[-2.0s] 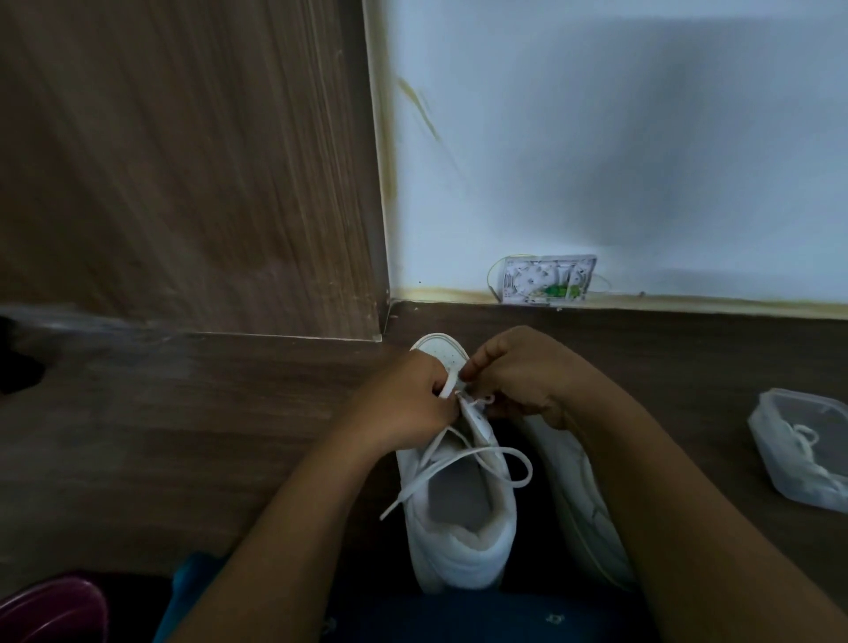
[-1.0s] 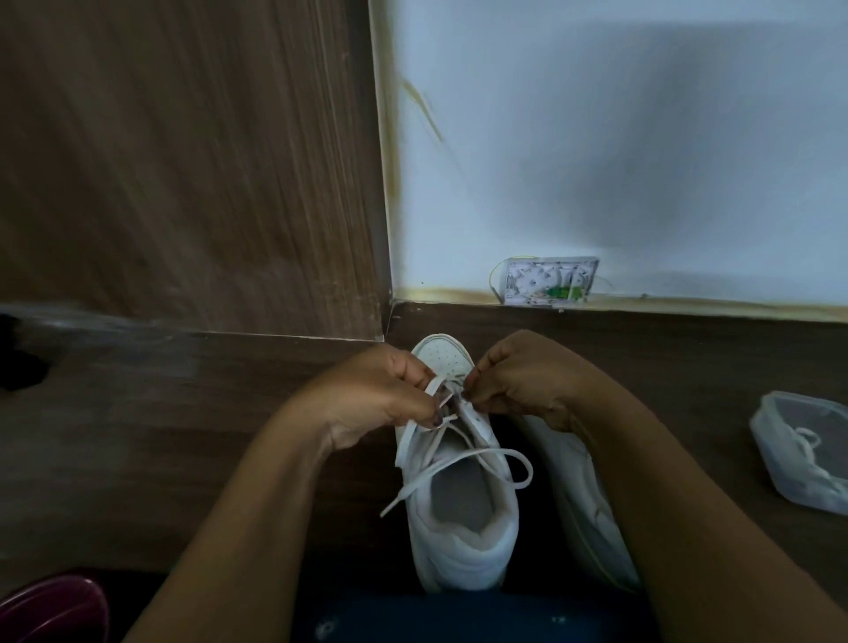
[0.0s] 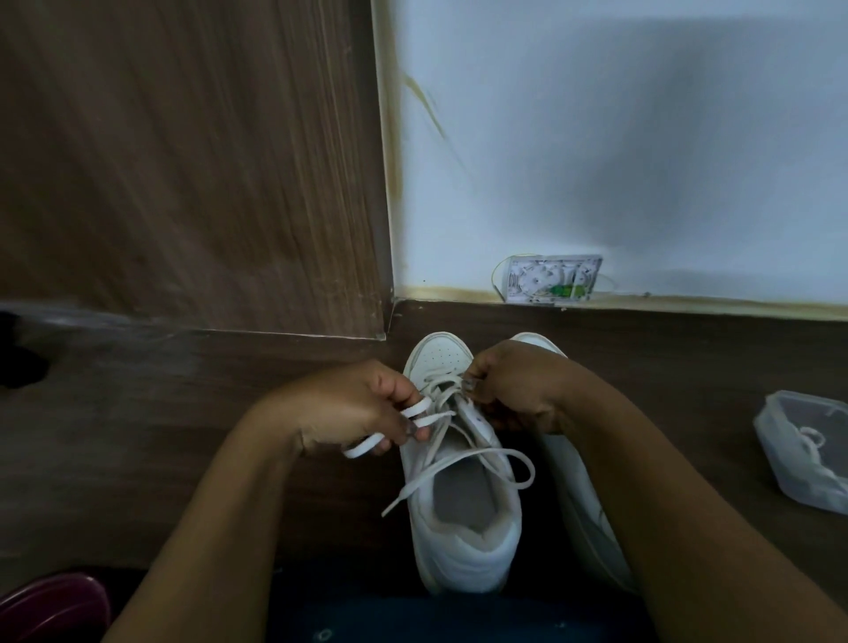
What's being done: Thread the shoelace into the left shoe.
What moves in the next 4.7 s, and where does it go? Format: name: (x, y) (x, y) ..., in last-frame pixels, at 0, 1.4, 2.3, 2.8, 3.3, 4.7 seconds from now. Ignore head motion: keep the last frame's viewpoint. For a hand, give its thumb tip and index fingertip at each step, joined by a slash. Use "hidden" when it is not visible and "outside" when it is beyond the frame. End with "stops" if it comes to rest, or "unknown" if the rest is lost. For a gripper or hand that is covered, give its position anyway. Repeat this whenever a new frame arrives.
white sneaker: (457, 465) (458, 466) (460, 465) (460, 463) (451, 450) (450, 450)
white shoelace: (431, 419) (438, 420) (456, 416) (451, 414) (450, 403) (447, 411)
left hand: (420, 445)/(434, 442) (408, 434)/(428, 442) (433, 369)/(433, 375) (428, 383)/(435, 404) (429, 360)/(437, 367) (437, 396)/(447, 391)
right hand: (477, 399)/(470, 406) (482, 437)/(476, 423) (475, 385)/(498, 412) (466, 371)/(465, 374) (479, 367)/(473, 358) (480, 388)/(463, 384)

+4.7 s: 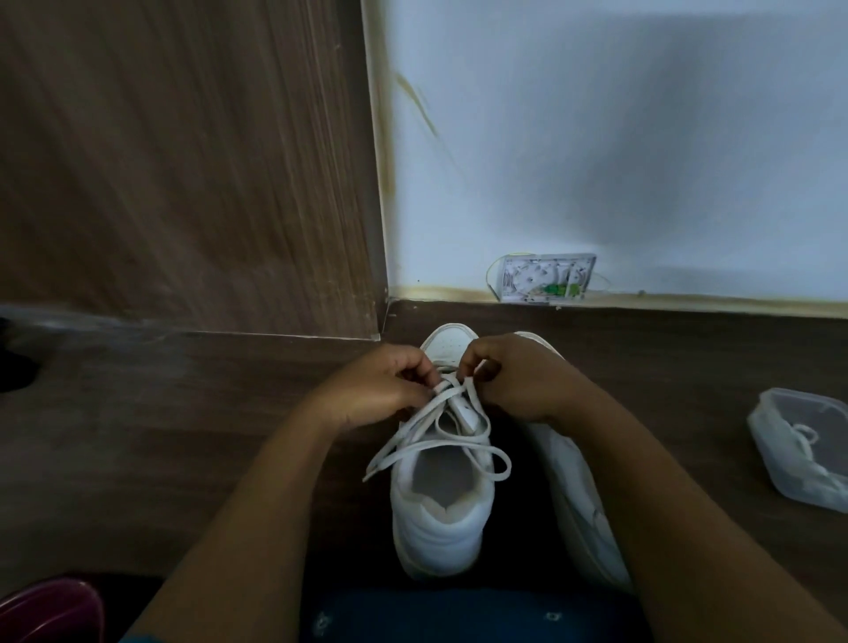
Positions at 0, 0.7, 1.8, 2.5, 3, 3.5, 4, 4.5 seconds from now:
white shoelace: (441, 412) (438, 416) (439, 426) (439, 391) (418, 367) (429, 408) (429, 426) (416, 435)
left hand: (431, 397)/(441, 392) (431, 395)/(436, 392) (448, 458)/(446, 376) (450, 345)/(476, 365) (411, 293)/(436, 328) (437, 359)/(438, 328) (427, 445)/(441, 397) (408, 413)/(425, 395)
right hand: (474, 388)/(457, 385) (450, 378)/(465, 393) (464, 438)/(448, 399) (472, 441)/(441, 382) (434, 389)/(443, 390) (460, 366)/(457, 341) (434, 434)/(431, 379) (436, 397)/(432, 387)

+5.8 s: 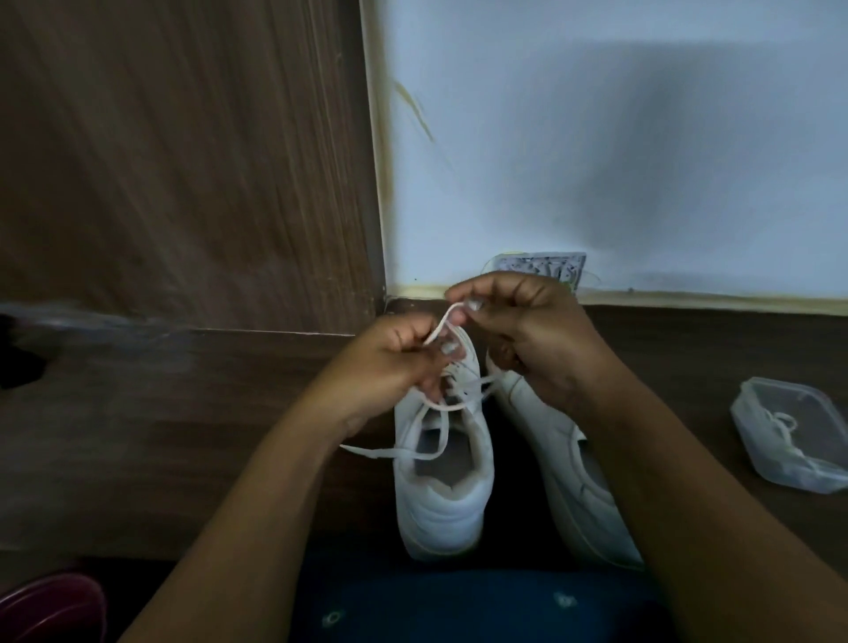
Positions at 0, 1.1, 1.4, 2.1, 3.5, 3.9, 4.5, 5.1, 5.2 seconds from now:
white shoelace: (441, 394) (432, 399) (427, 401) (425, 405) (426, 371) (431, 391) (417, 417) (453, 338) (434, 347)
left hand: (460, 350)/(469, 344) (414, 407)/(423, 396) (404, 411)/(416, 394) (405, 404)/(417, 389) (417, 385)/(441, 362) (408, 347)/(397, 373) (406, 344)/(402, 369) (444, 333)/(450, 328) (408, 314)/(409, 315)
right hand: (461, 311)/(448, 300) (436, 381)/(424, 381) (427, 384)/(428, 392) (411, 387)/(442, 395) (432, 314)/(428, 328) (444, 385)/(440, 380) (421, 425)/(407, 422) (537, 250)/(539, 280) (532, 273)/(526, 293)

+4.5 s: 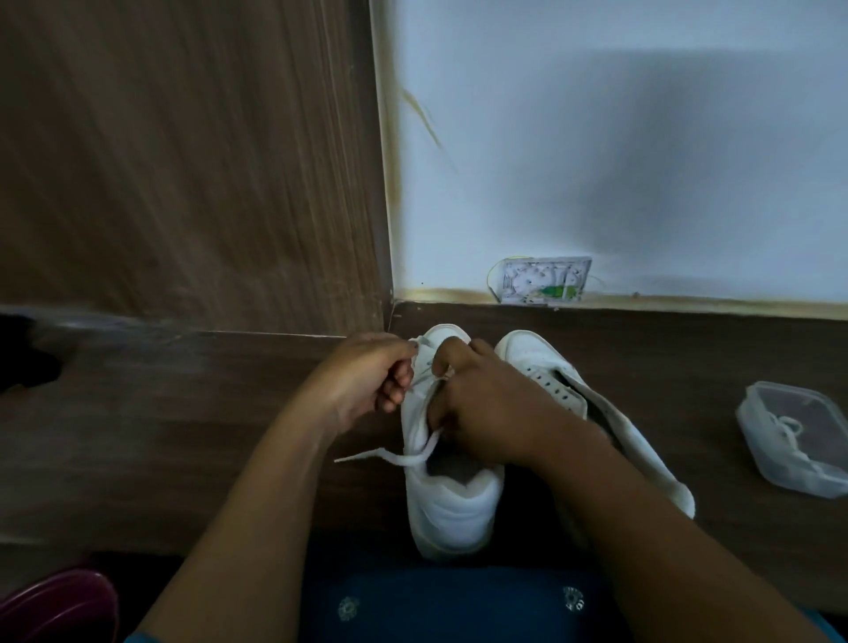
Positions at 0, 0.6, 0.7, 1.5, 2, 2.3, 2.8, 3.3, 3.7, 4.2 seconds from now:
white shoelace: (425, 418) (461, 340) (442, 349) (440, 406) (439, 407) (464, 375) (461, 380) (468, 382) (476, 385) (464, 326)
left hand: (415, 346)/(410, 371) (452, 336)/(458, 331) (417, 317)/(418, 318) (451, 396)/(462, 397) (445, 393)/(454, 396) (450, 402)/(459, 410) (462, 395)/(463, 399) (452, 400)/(467, 387) (462, 393)/(489, 387) (459, 300)/(481, 294)
right hand: (429, 426)/(415, 422) (543, 255)/(545, 285) (538, 277)/(532, 297) (448, 410)/(469, 403) (444, 389)/(472, 396) (470, 377)/(495, 400) (466, 383)/(479, 402) (483, 400)/(479, 408) (488, 371)/(478, 370) (475, 348)/(476, 365)

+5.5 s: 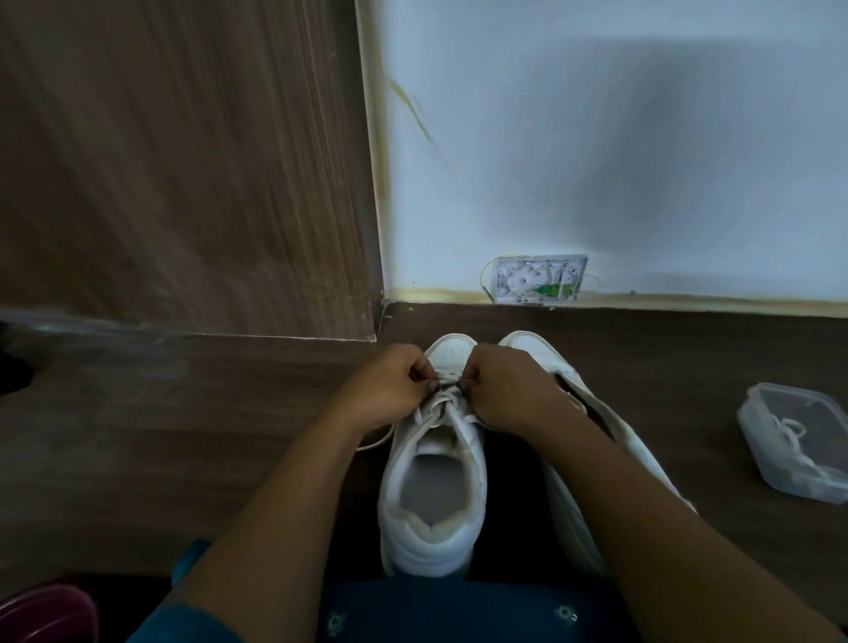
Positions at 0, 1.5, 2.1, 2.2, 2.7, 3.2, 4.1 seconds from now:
left hand: (432, 384)/(437, 387) (428, 403)/(444, 394) (424, 396)/(435, 394) (423, 402)/(435, 399) (422, 396)/(432, 389) (425, 387)/(430, 391) (420, 400)/(429, 409)
right hand: (467, 374)/(469, 378) (457, 391)/(445, 391) (457, 386)/(441, 380) (457, 390)/(445, 385) (466, 383)/(447, 381) (465, 379)/(453, 373) (455, 398)/(447, 393)

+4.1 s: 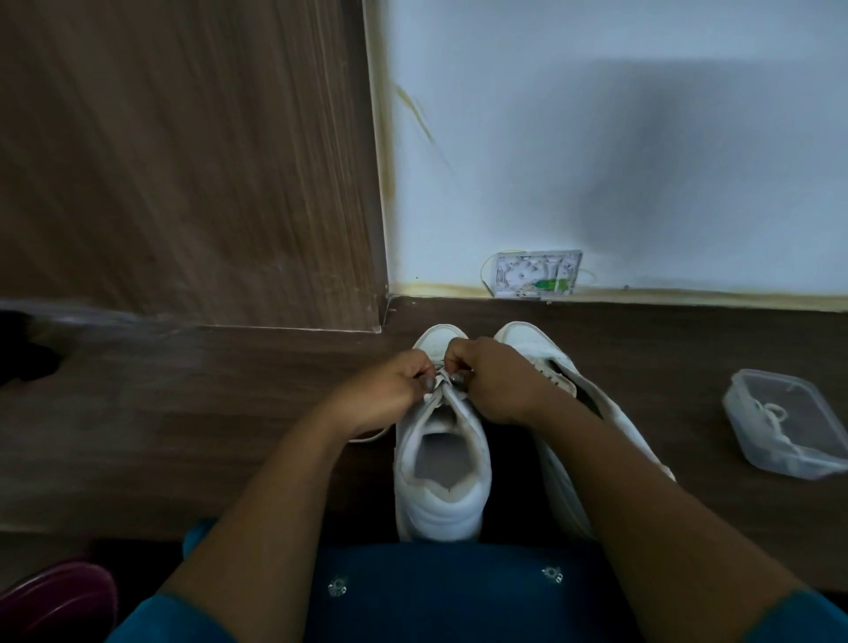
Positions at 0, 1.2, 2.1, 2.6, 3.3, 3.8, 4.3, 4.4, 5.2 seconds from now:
white shoelace: (440, 381) (442, 386) (437, 386) (439, 388) (443, 384) (431, 394) (433, 394) (432, 393) (474, 287)
left hand: (423, 382)/(432, 389) (430, 387)/(436, 391) (416, 408)/(419, 406) (432, 394)/(426, 401) (443, 390)/(436, 400) (432, 398)/(435, 392) (436, 413)/(427, 406) (432, 406)/(416, 412) (489, 59)/(507, 82)
right hand: (456, 380)/(448, 375) (468, 376)/(456, 379) (470, 393)/(480, 401) (466, 388)/(466, 395) (472, 387)/(475, 393) (475, 392)/(484, 403) (485, 370)/(482, 383) (488, 371)/(486, 386) (499, 51)/(499, 97)

